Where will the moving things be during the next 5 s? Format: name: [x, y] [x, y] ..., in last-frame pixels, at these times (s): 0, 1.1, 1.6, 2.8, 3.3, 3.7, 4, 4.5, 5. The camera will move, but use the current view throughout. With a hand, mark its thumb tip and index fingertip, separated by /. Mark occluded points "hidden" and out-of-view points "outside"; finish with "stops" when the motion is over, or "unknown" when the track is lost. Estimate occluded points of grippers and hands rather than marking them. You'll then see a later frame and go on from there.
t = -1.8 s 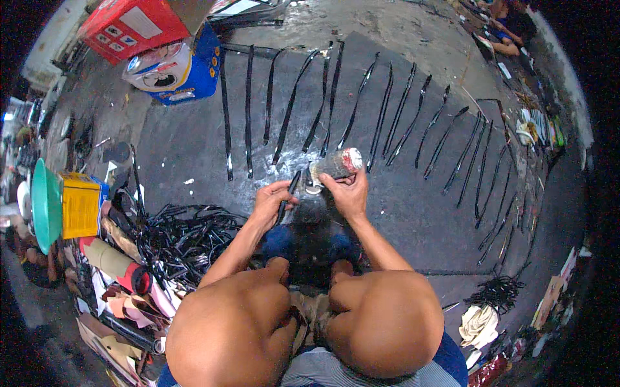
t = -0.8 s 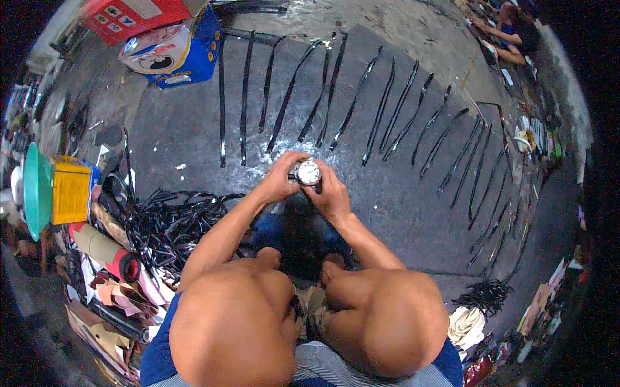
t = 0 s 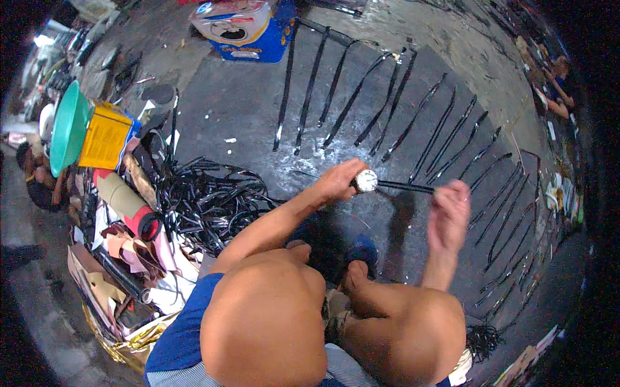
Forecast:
glue bottle with white top: [364, 181] [346, 172] [346, 172] [363, 179] [375, 173] [408, 181] [371, 175] [363, 180] [366, 182]
glossy black strip: [399, 186] [530, 208] [488, 195] stops
glossy black strip: hidden hidden hidden [325, 175] [342, 179] [357, 183] [349, 177] [372, 183] [410, 184]
left hand: [356, 189]/[368, 171] [241, 171]/[242, 163] [270, 202]/[273, 196] [316, 183]/[319, 177] [338, 191]/[349, 177] [343, 180]/[344, 180] [341, 174]/[343, 174] [361, 188]/[368, 170] [361, 186]/[367, 171]
right hand: [439, 197]/[452, 184] [527, 219]/[532, 222] [345, 226]/[347, 214] [357, 188]/[375, 178] [367, 177]/[385, 168] [399, 183]/[415, 179] [363, 184]/[381, 172] [371, 188]/[377, 176] [448, 191]/[458, 188]

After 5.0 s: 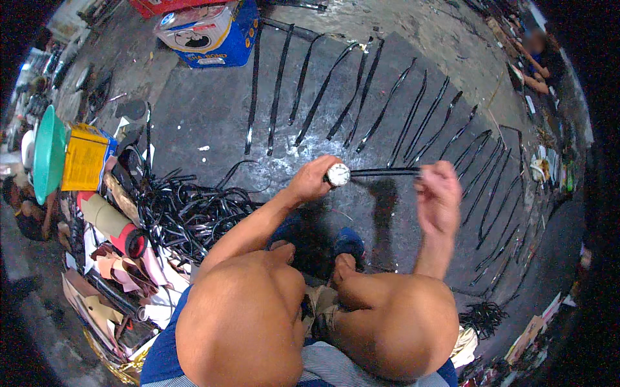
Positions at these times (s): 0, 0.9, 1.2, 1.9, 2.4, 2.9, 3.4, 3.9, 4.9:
glue bottle with white top: [337, 175] [338, 174] [338, 174] [338, 174] [338, 174] [351, 162] [357, 168] [368, 166] [339, 169]
glossy black strip: [380, 172] [441, 32] [395, 74] [390, 74] stops
glossy black strip: hidden [248, 163] [253, 160] [251, 222] [303, 213] [306, 172] [308, 187] [328, 175] [348, 175]
left hand: [333, 180]/[338, 164] [268, 191]/[257, 177] [267, 186]/[261, 184] [214, 215]/[213, 213] [293, 217]/[296, 210] [300, 183]/[306, 178] [310, 190]/[318, 182] [318, 174]/[318, 178] [335, 179]/[339, 158]
right hand: [421, 174]/[431, 169] [461, 36]/[466, 38] [379, 107]/[388, 110] [295, 227]/[297, 234] [306, 207]/[312, 217] [337, 169]/[353, 158] [341, 173]/[361, 162] [353, 171]/[374, 159] [348, 172]/[354, 166]

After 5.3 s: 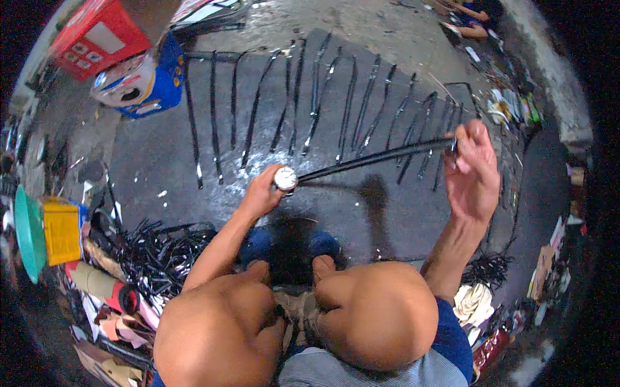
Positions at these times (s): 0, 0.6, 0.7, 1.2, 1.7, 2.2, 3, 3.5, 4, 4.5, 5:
glossy black strip: [373, 158] [437, 43] [437, 49] [393, 104] hidden hidden hidden hidden hidden hidden hidden
left hand: [286, 189]/[283, 168] [273, 208]/[264, 198] [262, 218]/[256, 222] [259, 230]/[256, 233] [264, 234]/[256, 234] [289, 248]/[284, 247] [320, 265]/[316, 262] [321, 270]/[317, 268] [319, 271]/[315, 268] [319, 266]/[316, 264] [304, 257]/[300, 255]
right hand: [464, 143]/[470, 132] [482, 27]/[483, 30] [461, 48]/[461, 50] [377, 143]/[378, 143] [354, 227]/[350, 228] [388, 343]/[379, 345] outside outside outside outside [465, 310]/[464, 306]

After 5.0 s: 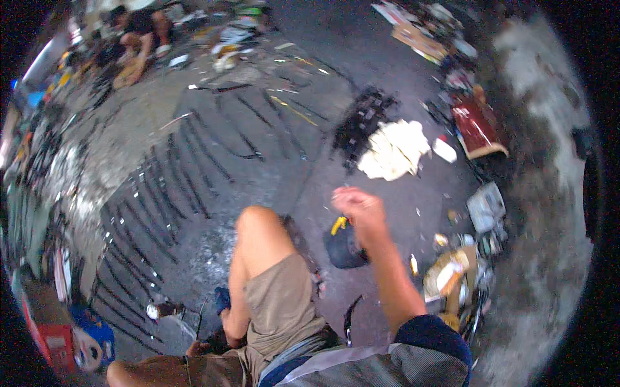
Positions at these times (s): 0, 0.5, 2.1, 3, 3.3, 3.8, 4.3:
glossy black strip: [126, 336] [126, 336] [164, 360] [162, 351] [157, 354] [156, 359] [164, 365]
small dark folding tool: hidden [206, 312] [154, 383] [154, 366] [149, 385] outside [143, 381]
left hand: [240, 321]/[238, 324] [213, 366]/[212, 369] outside [151, 369]/[149, 369] outside/[145, 385] outside outside/[138, 386]
right hand: [336, 206]/[333, 203] [200, 324]/[204, 321] outside/[148, 385] [157, 371]/[145, 368] outside/[141, 383] outside [143, 384]/[136, 384]

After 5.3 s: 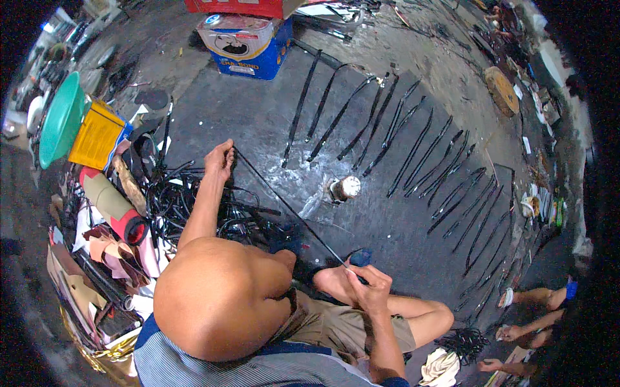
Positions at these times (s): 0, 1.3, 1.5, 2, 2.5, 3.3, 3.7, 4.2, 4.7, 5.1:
glossy black strip: [291, 208] hidden hidden hidden hidden [298, 204] [283, 183] [264, 162] [261, 156] [269, 170]
glossy black strip: [298, 106] [293, 148] [298, 158] [301, 169] [278, 188] [308, 215] [300, 204] hidden hidden hidden
glossy black strip: [335, 117] [335, 117] [335, 117] [335, 117] [335, 117] [335, 117] [339, 111] [318, 157] [326, 157] [286, 180]
small dark folding tool: [359, 278] [270, 198] [272, 200] [291, 204] [328, 241] [357, 259] [342, 230] [292, 204] [304, 195] [306, 206]
left hand: [231, 140]/[230, 142] [253, 190]/[252, 186] [256, 188]/[255, 184] [266, 180]/[268, 174] [232, 134]/[234, 134] [284, 156]/[280, 139] [313, 157]/[310, 155] [277, 192]/[274, 187] [285, 185]/[288, 178] [274, 161]/[275, 159]
right hand: [349, 272]/[352, 268] [258, 203]/[258, 179] [260, 201]/[264, 184] [277, 196]/[279, 185] [318, 237]/[319, 230] [355, 260]/[365, 253] [335, 228]/[342, 215] [279, 206]/[281, 184] [294, 191]/[298, 179] [294, 197]/[297, 188]

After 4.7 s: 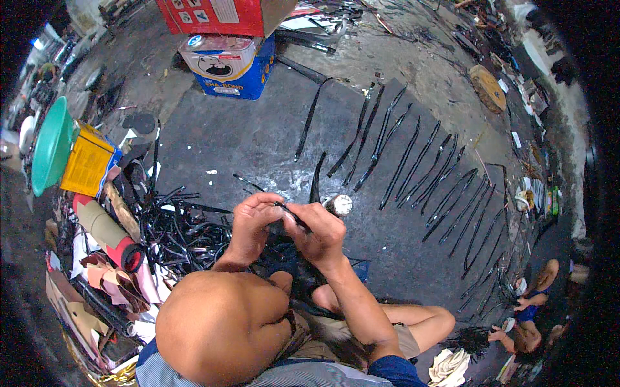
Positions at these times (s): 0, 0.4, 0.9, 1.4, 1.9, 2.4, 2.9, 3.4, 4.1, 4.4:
glossy black strip: [252, 184] [261, 196] [270, 208] [282, 218] [288, 215] [245, 178] [251, 182] [247, 182] [272, 200] [267, 203]
glossy black strip: hidden hidden hidden hidden [295, 210] [281, 166] [282, 176] [277, 172] [286, 191] [283, 197]
glossy black strip: [316, 184] [267, 213] [264, 208] [287, 219] [312, 246] hidden hidden hidden hidden hidden
glossy black strip: [310, 116] [310, 116] [310, 116] [310, 116] [308, 117] [316, 144] [303, 178] [291, 188] [256, 195] [259, 202]
small dark folding tool: [296, 220] [300, 231] [338, 269] [359, 291] [357, 273] [311, 219] [298, 224] [306, 219] [322, 251] [344, 279]
left hand: [277, 210]/[280, 202] [265, 187]/[266, 185] [225, 150]/[225, 153] [234, 151]/[233, 156] [306, 165]/[300, 155] [294, 194]/[291, 190] [283, 211]/[280, 205] [289, 207]/[291, 200] [246, 155]/[247, 156] [222, 147]/[224, 150]
right hand: [287, 216]/[290, 205] [287, 223]/[290, 215] [324, 262]/[328, 255] [352, 288]/[354, 285] [349, 270]/[358, 267] [304, 216]/[308, 192] [286, 223]/[288, 209] [294, 212]/[298, 202] [311, 244]/[315, 236] [332, 274]/[335, 267]

